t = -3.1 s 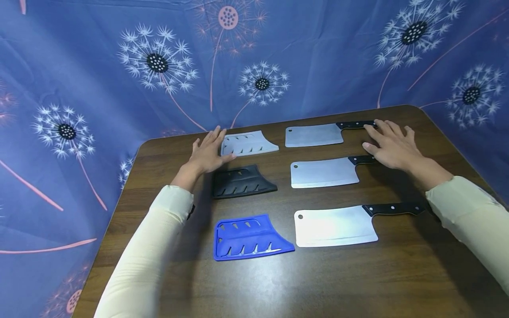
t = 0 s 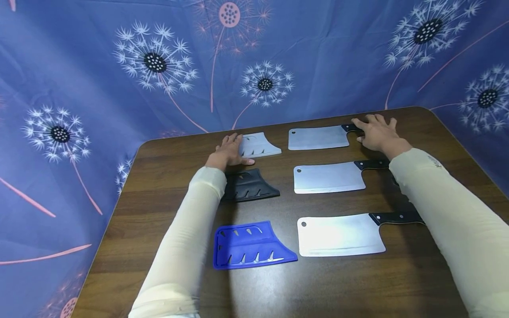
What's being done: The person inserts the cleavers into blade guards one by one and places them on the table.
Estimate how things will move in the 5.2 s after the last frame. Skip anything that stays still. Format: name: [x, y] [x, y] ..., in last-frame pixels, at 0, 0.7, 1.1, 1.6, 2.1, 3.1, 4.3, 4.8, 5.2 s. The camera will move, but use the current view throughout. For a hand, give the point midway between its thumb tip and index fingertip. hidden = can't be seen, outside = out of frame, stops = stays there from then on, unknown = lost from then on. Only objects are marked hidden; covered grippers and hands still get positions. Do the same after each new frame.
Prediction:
white blade guard: hidden [254, 148] [252, 151] [248, 150] [243, 145] [244, 139] [246, 138] [250, 131] [249, 134]
black-handled steel cleaver: [332, 136] [328, 135] [330, 138] [338, 130] [344, 124] [347, 121] [348, 126] [338, 141] [350, 124]
right hand: [362, 127] [364, 130] [368, 131] [382, 123] [393, 115] [407, 112] [406, 116] [391, 125] [407, 110]

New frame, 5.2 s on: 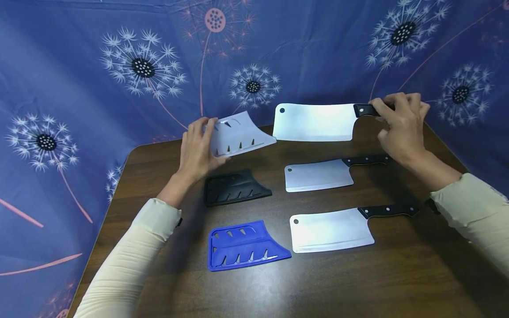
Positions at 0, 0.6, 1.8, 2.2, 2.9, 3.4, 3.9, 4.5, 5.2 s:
white blade guard: [238, 135] [240, 137] [242, 141] [245, 141] [246, 147] [251, 145] [268, 147] stops
black-handled steel cleaver: [334, 122] [335, 123] [333, 129] [324, 133] [315, 140] [307, 139] [285, 144] stops
left hand: [226, 139] [228, 139] [230, 141] [234, 143] [236, 147] [240, 147] [258, 147] stops
right hand: [386, 107] [387, 107] [385, 114] [372, 118] [358, 122] [351, 124] [326, 128] [322, 133] [317, 130]

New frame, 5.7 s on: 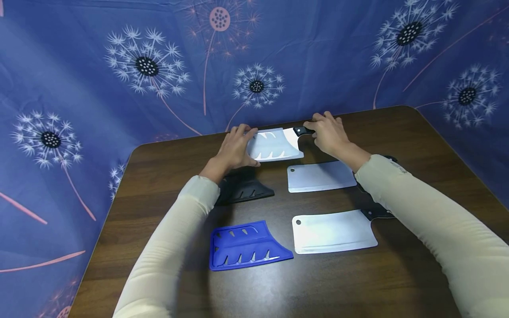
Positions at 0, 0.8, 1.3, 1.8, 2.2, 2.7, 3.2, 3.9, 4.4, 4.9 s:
left hand: [263, 146] [266, 149] [265, 152] [265, 153] [265, 153] [264, 152] [259, 152] [253, 166] [248, 181] [243, 188]
right hand: [317, 128] [314, 131] [313, 134] [312, 138] [311, 138] [313, 136] [323, 136] [351, 148] [361, 159] [369, 162]

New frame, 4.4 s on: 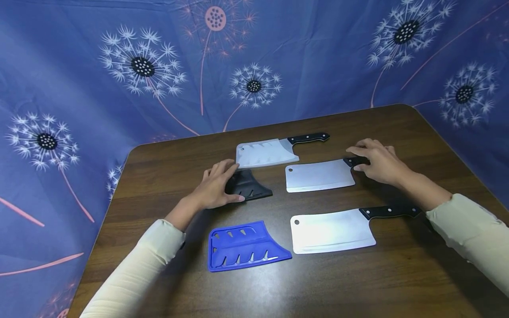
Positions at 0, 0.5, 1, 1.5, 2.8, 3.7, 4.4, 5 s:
black blade guard: [242, 186] [242, 186] [242, 186] [239, 188] [239, 168] [244, 165] [247, 163] [254, 167]
black-handled steel cleaver: [334, 173] [334, 173] [334, 173] [334, 173] [338, 155] [336, 154] [340, 153] [338, 161]
left hand: [246, 181] [241, 188] [238, 188] [238, 189] [234, 170] [238, 166] [240, 166] [247, 169]
right hand: [359, 158] [366, 161] [368, 162] [373, 162] [389, 145] [389, 141] [394, 142] [389, 148]

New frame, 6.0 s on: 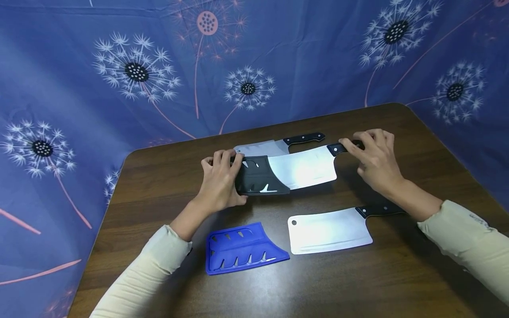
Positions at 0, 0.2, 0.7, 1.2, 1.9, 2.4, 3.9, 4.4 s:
black blade guard: [256, 176] [256, 175] [259, 179] [259, 183] [261, 181] [269, 188] [277, 185] [277, 187]
black-handled steel cleaver: [313, 167] [313, 165] [313, 166] [312, 172] [308, 170] [305, 174] [290, 178] [290, 180]
left hand: [249, 176] [249, 177] [253, 180] [255, 183] [256, 183] [264, 188] [273, 186] [275, 188]
right hand: [358, 148] [358, 147] [359, 143] [356, 154] [353, 151] [345, 151] [322, 165] [321, 167]

